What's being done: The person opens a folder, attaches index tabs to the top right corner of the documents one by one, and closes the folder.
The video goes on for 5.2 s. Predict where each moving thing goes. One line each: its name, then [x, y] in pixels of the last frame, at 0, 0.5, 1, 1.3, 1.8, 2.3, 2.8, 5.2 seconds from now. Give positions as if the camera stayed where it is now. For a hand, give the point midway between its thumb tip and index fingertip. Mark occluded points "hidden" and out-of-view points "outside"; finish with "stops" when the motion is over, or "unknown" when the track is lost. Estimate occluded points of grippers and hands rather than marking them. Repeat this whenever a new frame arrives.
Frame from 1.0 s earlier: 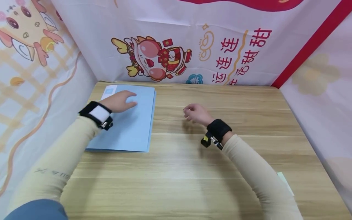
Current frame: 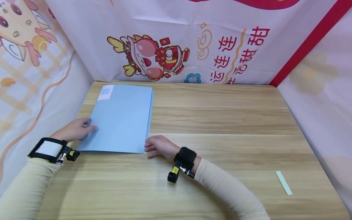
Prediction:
light blue folder with documents: [119, 119] [120, 117] [127, 117] [134, 117] [149, 118] [171, 121] [188, 121] [187, 119]
left hand: [91, 121] [91, 122] [99, 122] [107, 124] [123, 127] [142, 130] [157, 131] [113, 121]
right hand: [143, 141] [139, 145] [145, 146] [155, 147] [175, 149] [200, 151] [219, 146] [133, 147]

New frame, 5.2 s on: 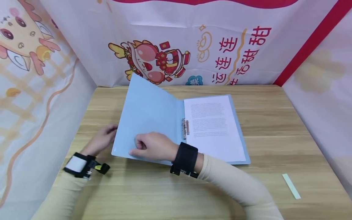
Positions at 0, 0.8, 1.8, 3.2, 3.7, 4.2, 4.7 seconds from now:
left hand: [115, 126] [124, 117] [133, 139] [134, 138] unknown
right hand: [134, 152] [133, 154] [143, 141] [196, 124] [196, 127] stops

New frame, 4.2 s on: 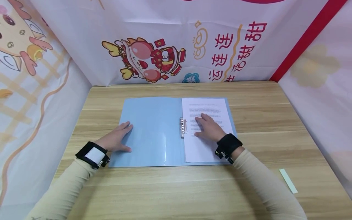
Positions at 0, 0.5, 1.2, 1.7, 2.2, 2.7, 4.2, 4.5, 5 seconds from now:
left hand: [130, 138] [131, 134] [146, 123] [180, 125] [182, 132] [183, 132] unknown
right hand: [193, 126] [193, 126] [191, 125] [188, 124] [201, 126] [230, 130] [278, 173] stops

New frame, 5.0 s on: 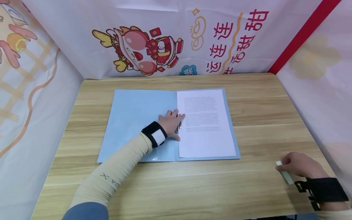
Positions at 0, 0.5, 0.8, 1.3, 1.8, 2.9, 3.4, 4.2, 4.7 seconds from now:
pale green index tab pad: [285, 173] [285, 173] [284, 172] [285, 168] [283, 164] [223, 136] [207, 138] [202, 141] [198, 142]
left hand: [181, 127] [181, 127] [181, 127] [181, 127] [180, 127] [197, 128] [199, 137] [192, 140] [187, 143]
right hand: [276, 168] [276, 169] [276, 167] [276, 163] [275, 159] [218, 135] [203, 138] [198, 142] [202, 140]

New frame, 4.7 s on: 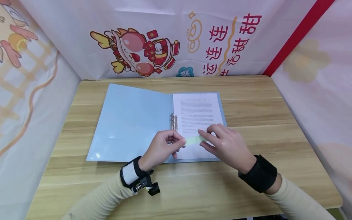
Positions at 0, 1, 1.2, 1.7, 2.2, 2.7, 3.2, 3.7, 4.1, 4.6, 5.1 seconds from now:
pale green index tab pad: [193, 141] [189, 139] [188, 139] [188, 141] [187, 141] [185, 148] [184, 152] [182, 153] [182, 153] [181, 152] [177, 151]
single pale green index tab: hidden hidden [195, 139] [193, 141] [194, 142] [193, 146] [192, 148] stops
left hand: [183, 142] [179, 141] [179, 142] [181, 144] [182, 144] [183, 143] [180, 148] [179, 150] [178, 151] [177, 150] [172, 150]
right hand: [197, 140] [196, 144] [198, 144] [197, 141] [197, 142] [196, 145] [196, 146] [196, 147] stops

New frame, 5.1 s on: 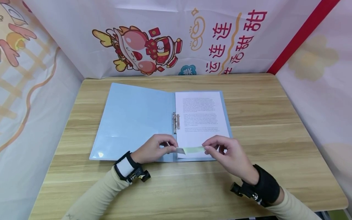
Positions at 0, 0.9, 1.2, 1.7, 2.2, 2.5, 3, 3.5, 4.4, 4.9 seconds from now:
pale green index tab pad: [179, 150] [183, 158] [193, 162] [199, 171] [198, 175] [198, 175] [191, 174] stops
single pale green index tab: [194, 150] [200, 145] [204, 140] [206, 138] [207, 137] [208, 136] [212, 131] [221, 104] [223, 95] [222, 96]
left hand: [175, 150] [177, 156] [185, 161] [190, 173] [186, 175] [185, 175] [189, 167] [192, 131] [205, 104] [214, 104]
right hand: [202, 147] [208, 141] [211, 137] [213, 135] [214, 134] [215, 134] [218, 128] [226, 101] [226, 93] [225, 94]

